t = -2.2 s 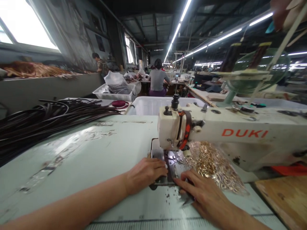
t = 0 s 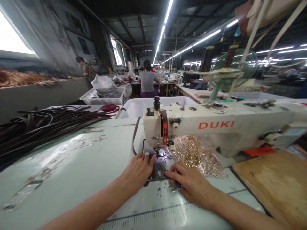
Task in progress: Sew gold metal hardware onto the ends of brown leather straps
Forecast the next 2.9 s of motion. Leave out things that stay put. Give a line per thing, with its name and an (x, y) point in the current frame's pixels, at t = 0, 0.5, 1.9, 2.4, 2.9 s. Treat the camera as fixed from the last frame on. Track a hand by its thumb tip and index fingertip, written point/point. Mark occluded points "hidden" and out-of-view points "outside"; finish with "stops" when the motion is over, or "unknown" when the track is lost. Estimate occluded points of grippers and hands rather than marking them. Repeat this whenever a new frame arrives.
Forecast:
brown leather strap with gold clasp: (134, 142) (135, 134) (161, 175) (162, 179) (163, 179)
metal thread snips: (176, 188) (176, 187) (177, 185) (176, 184) (177, 181)
left hand: (146, 166)/(155, 156) (149, 162)/(156, 157) (165, 215)/(168, 196) unknown

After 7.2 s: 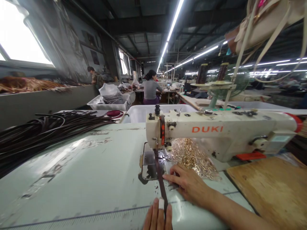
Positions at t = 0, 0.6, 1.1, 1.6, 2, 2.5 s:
brown leather strap with gold clasp: (161, 180) (161, 180) (161, 179) (161, 179) (159, 171) (157, 160)

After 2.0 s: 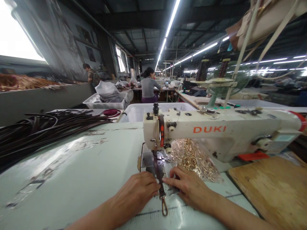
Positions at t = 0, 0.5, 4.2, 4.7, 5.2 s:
brown leather strap with gold clasp: (158, 174) (156, 162) hidden hidden hidden
brown leather strap: hidden hidden hidden (120, 152) (88, 177)
metal thread snips: (174, 192) (174, 193) hidden (201, 191) (200, 155)
left hand: (161, 191)/(163, 191) (155, 169)/(156, 172) unknown

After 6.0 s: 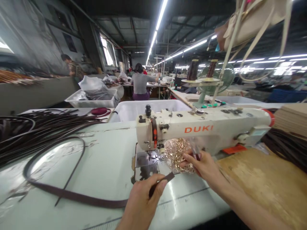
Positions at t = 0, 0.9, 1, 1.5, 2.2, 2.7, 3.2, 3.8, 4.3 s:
brown leather strap: (48, 188) (21, 202) (18, 203) (24, 202) (31, 197) (38, 191) (47, 179) (68, 163) (79, 156)
gold swivel clasp: (185, 157) (161, 183) (162, 184) (164, 187) (162, 185) (159, 176) (151, 173) (151, 172) (150, 165)
metal thread snips: (196, 154) (180, 186) (182, 176) (173, 183) (171, 182) (162, 167) hidden hidden hidden
left hand: (165, 181)/(168, 185) (155, 186)/(159, 173) (154, 188)/(159, 181) (154, 189)/(154, 197) (152, 191)/(156, 192) (149, 172)/(150, 175) (147, 165)/(147, 166) (145, 165)/(149, 164) (144, 161)/(150, 158)
right hand: (183, 153)/(181, 156) (165, 183)/(165, 187) (167, 180)/(167, 186) (160, 192)/(159, 184) (161, 187)/(160, 194) (157, 170)/(159, 175) (154, 170)/(149, 172) (155, 166)/(151, 165) (158, 166)/(152, 163)

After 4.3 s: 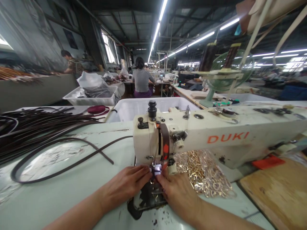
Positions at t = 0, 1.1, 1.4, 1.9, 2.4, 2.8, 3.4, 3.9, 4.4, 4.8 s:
brown leather strap: (50, 176) (42, 180) (44, 180) (45, 180) (42, 182) (37, 181) outside (26, 221) (25, 220) (28, 219)
gold swivel clasp: (153, 183) (154, 186) (154, 183) (154, 178) (154, 178) (151, 180) (159, 173) (160, 171) stops
left hand: (146, 179)/(154, 174) (149, 181)/(155, 176) (148, 180)/(154, 173) (149, 178)/(153, 172) (146, 170)/(151, 169) (148, 171)/(154, 173) (144, 174)/(149, 172) (147, 172)/(153, 169) stops
right hand: (164, 183)/(157, 178) (168, 179)/(158, 175) (172, 172)/(167, 172) (168, 172)/(165, 172) (166, 173)/(159, 168) (162, 188)/(154, 180) (172, 173)/(165, 168) (169, 170)/(164, 172) stops

